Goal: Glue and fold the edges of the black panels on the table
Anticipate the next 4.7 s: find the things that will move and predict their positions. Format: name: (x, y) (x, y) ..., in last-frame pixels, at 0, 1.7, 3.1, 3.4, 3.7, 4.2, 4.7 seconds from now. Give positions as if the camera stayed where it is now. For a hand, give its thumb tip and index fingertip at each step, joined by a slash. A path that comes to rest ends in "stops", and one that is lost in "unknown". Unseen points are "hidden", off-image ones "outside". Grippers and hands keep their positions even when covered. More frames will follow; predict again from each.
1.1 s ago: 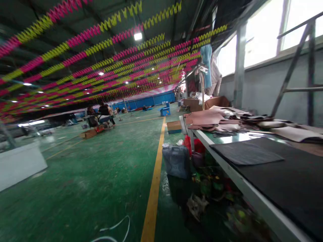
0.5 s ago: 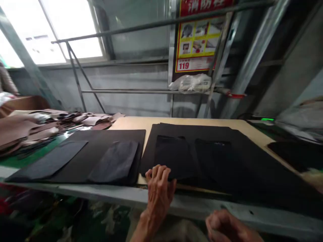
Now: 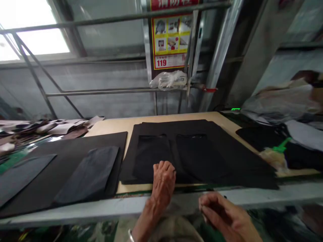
black fabric panel: (153, 156) (174, 146) (155, 160) (154, 160) (155, 161) (157, 161) (155, 159)
left hand: (172, 171)/(174, 175) (134, 169)/(138, 173) (133, 188)/(132, 174) (133, 188)/(132, 175) (135, 187)/(134, 174) stops

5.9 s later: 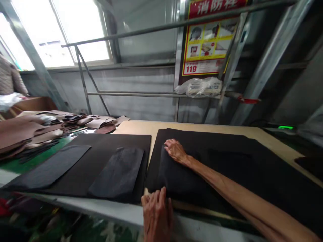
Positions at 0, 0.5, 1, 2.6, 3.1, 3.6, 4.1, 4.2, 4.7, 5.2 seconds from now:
black fabric panel: (238, 172) (238, 172) (238, 172) (238, 172) (238, 172) (238, 172) (247, 189) (249, 190) outside (293, 187)
left hand: (165, 198)/(167, 188) (171, 149)/(169, 143) (176, 151)/(175, 146) (173, 151)/(173, 151) (190, 154)/(184, 145) (200, 153)/(197, 142) (264, 177)/(278, 183) (261, 176)/(271, 184) (299, 126)/(308, 126) (247, 159)/(254, 161)
right hand: (165, 146)/(165, 145) (164, 154)/(163, 148) (188, 143)/(184, 139) (228, 149)/(227, 147) (300, 196)/(294, 193) (311, 214)/(316, 229) (305, 232)/(298, 233) (311, 237)/(301, 235) outside (291, 215)/(279, 212)

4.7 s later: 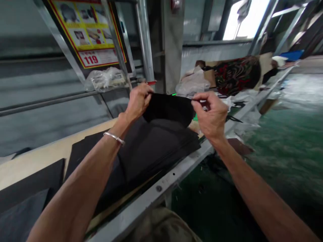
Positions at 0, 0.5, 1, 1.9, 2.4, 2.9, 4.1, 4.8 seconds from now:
black fabric panel: (169, 111) (167, 133) (165, 135) (163, 133) (166, 133) (164, 134) (163, 134) (160, 132)
left hand: (149, 95)/(153, 94) (146, 129)/(150, 128) (146, 133)/(150, 131) (162, 155)/(167, 149) (162, 155)/(165, 152) stops
right hand: (193, 104)/(191, 103) (168, 150)/(166, 152) (166, 151)/(163, 153) (178, 138)/(174, 138) (184, 130)/(182, 128) (182, 131)/(181, 126) (177, 132)/(178, 133) (169, 135)/(164, 133)

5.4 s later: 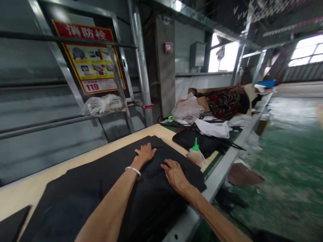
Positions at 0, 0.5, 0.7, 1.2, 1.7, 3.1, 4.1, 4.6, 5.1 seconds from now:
left hand: (155, 149)/(151, 146) (155, 146)/(151, 148) (155, 144)/(150, 149) (148, 148)/(149, 142) (161, 153)/(162, 151) (139, 153)/(136, 152) (136, 156)/(137, 153) stops
right hand: (167, 170)/(160, 166) (166, 171)/(160, 166) (165, 171)/(160, 166) (165, 172)/(159, 167) (165, 172)/(160, 168) (164, 170)/(160, 165) (162, 173)/(161, 165) (161, 175)/(160, 165) (160, 176)/(160, 166)

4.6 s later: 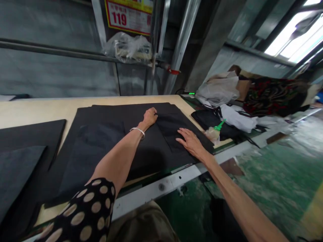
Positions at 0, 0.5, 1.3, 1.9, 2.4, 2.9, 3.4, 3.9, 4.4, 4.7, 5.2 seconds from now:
left hand: (155, 116)/(156, 113) (155, 116)/(156, 113) (177, 132)/(180, 129) (180, 134)/(181, 129) (180, 136)/(182, 129) (180, 129)/(181, 127) (182, 122)/(177, 116) (177, 118)/(176, 118) (175, 117)/(176, 112) (175, 116)/(178, 113) (177, 117)/(177, 117)
right hand: (177, 138)/(177, 131) (176, 138)/(177, 131) (176, 137)/(179, 128) (177, 145)/(180, 137) (187, 145)/(195, 139) (178, 141)/(184, 133) stops

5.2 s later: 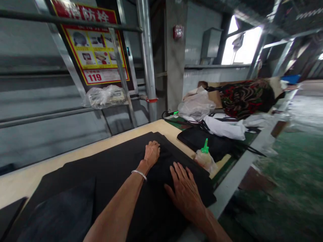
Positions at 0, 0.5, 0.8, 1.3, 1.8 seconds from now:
left hand: (159, 148)/(160, 147) (164, 152)/(162, 143) (168, 163)/(161, 152) (154, 164)/(145, 155) (148, 165)/(144, 156)
right hand: (166, 183)/(171, 167) (166, 183)/(171, 167) (166, 182)/(171, 166) (166, 180)/(170, 164) (144, 154)/(147, 146)

